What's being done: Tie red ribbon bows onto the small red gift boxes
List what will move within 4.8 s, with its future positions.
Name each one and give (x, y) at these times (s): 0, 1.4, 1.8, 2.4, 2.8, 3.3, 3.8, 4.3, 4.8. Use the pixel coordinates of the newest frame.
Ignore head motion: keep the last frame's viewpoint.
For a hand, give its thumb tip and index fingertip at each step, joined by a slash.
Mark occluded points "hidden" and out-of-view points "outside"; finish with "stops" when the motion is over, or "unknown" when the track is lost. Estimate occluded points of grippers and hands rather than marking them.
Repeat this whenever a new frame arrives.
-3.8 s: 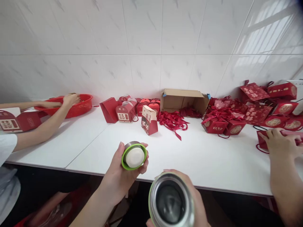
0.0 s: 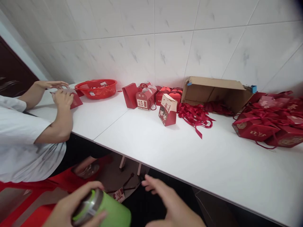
red and cream gift box with cartoon couple: (168, 110) (168, 110) (168, 110) (172, 111) (179, 112) (169, 118) (169, 117) (170, 117) (243, 109)
plain red tapered gift box: (130, 96) (130, 96) (130, 96) (130, 96) (130, 96) (130, 96) (129, 88) (110, 75) (216, 98)
right hand: (148, 225)/(144, 191) (178, 165)/(179, 155) (180, 140)/(179, 143) (175, 127)/(173, 121) (174, 123)/(183, 115) (173, 128)/(175, 117) (175, 125)/(172, 116) (173, 126)/(175, 118) (229, 119)/(242, 119)

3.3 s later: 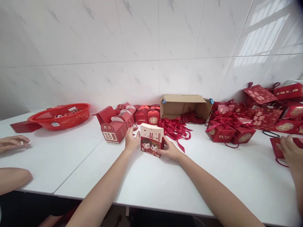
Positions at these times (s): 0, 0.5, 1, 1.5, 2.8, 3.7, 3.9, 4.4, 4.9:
red and cream gift box with cartoon couple: (152, 141) (151, 139) (152, 139) (212, 121) (210, 117) stops
plain red tapered gift box: (106, 115) (105, 114) (78, 109) (190, 115) (200, 120) (196, 117) stops
pile of red ribbons: (175, 129) (175, 129) (175, 129) (175, 129) (175, 129) (166, 125) (162, 126) (153, 126) (167, 126)
left hand: (138, 132)/(137, 129) (105, 117)/(98, 118) (73, 104)/(66, 100) (183, 112)/(182, 111) (195, 136)/(192, 128) (170, 143)/(168, 136) (160, 139)/(160, 135) (157, 140)/(160, 141) (141, 128)/(138, 118)
right hand: (158, 150)/(158, 138) (159, 146)/(154, 137) (157, 148)/(158, 138) (203, 131)/(213, 129) (294, 136)/(286, 128) (200, 138)/(200, 131) (191, 139)/(188, 128) (157, 132)/(157, 129) (164, 133)/(163, 133)

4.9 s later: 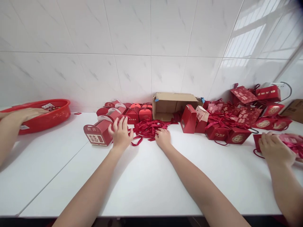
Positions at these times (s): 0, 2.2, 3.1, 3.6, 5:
small red gift box with rounded flaps: (99, 133) (137, 136) (154, 151) stops
red satin ribbon: hidden (211, 166) (190, 161) (185, 163) (184, 162)
left hand: (132, 129)/(128, 119) (133, 144)/(130, 125) (157, 137)/(155, 139) (156, 142)/(157, 144) (157, 143)/(160, 141)
right hand: (157, 134)/(155, 133) (215, 130)/(210, 133) (182, 141)/(182, 143) (178, 141)/(181, 145) (176, 142)/(180, 145)

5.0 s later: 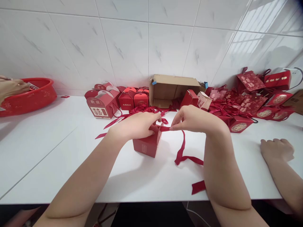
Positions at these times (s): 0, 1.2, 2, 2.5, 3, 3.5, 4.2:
red satin ribbon: (181, 151) (166, 133) (200, 133) (164, 136) (160, 150) (161, 155) (161, 155)
left hand: (151, 131)/(156, 129) (151, 97)/(155, 97) (151, 117)/(149, 118) (150, 121)/(146, 119) (147, 126)/(146, 122) (147, 126)/(147, 123) (147, 127)/(147, 124)
right hand: (173, 129)/(177, 134) (160, 106)/(159, 114) (251, 70)/(243, 86) (160, 115)/(162, 122) (152, 126)/(151, 133) (156, 126)/(150, 128) (156, 124)/(151, 132)

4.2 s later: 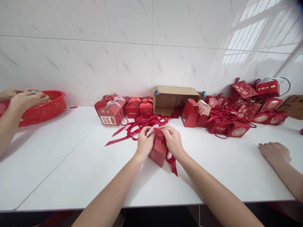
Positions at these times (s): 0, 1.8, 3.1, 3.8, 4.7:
small red gift box with rounded flaps: (159, 149) hidden (160, 168) (165, 170) (166, 169)
red satin ribbon: (170, 158) (174, 149) (167, 157) (166, 155) (165, 161)
right hand: (164, 130)/(160, 137) (160, 135)/(158, 139) (176, 172)/(176, 165) (184, 151)/(190, 163) (180, 158)/(185, 168)

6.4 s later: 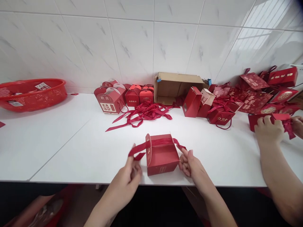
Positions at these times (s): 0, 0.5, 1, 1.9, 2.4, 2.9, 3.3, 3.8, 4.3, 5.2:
red satin ribbon: (160, 143) (154, 141) (138, 124) (147, 117) (168, 107) (167, 108) (159, 139) (160, 143) (161, 144) (159, 147)
left hand: (142, 170)/(141, 153) (93, 128)/(111, 123) (138, 89)/(131, 94) (161, 59)/(160, 99) (177, 117)/(165, 123) (167, 108)/(173, 115) (104, 154)/(105, 148) (137, 145)/(134, 140) (153, 148)/(143, 154) (148, 148)/(130, 152)
right hand: (187, 149)/(179, 164) (198, 129)/(196, 127) (195, 97)/(191, 93) (201, 75)/(191, 79) (180, 105)/(169, 107) (182, 110)/(167, 108) (207, 138)/(205, 140) (183, 134)/(177, 139) (177, 139)/(182, 150) (175, 146)/(189, 150)

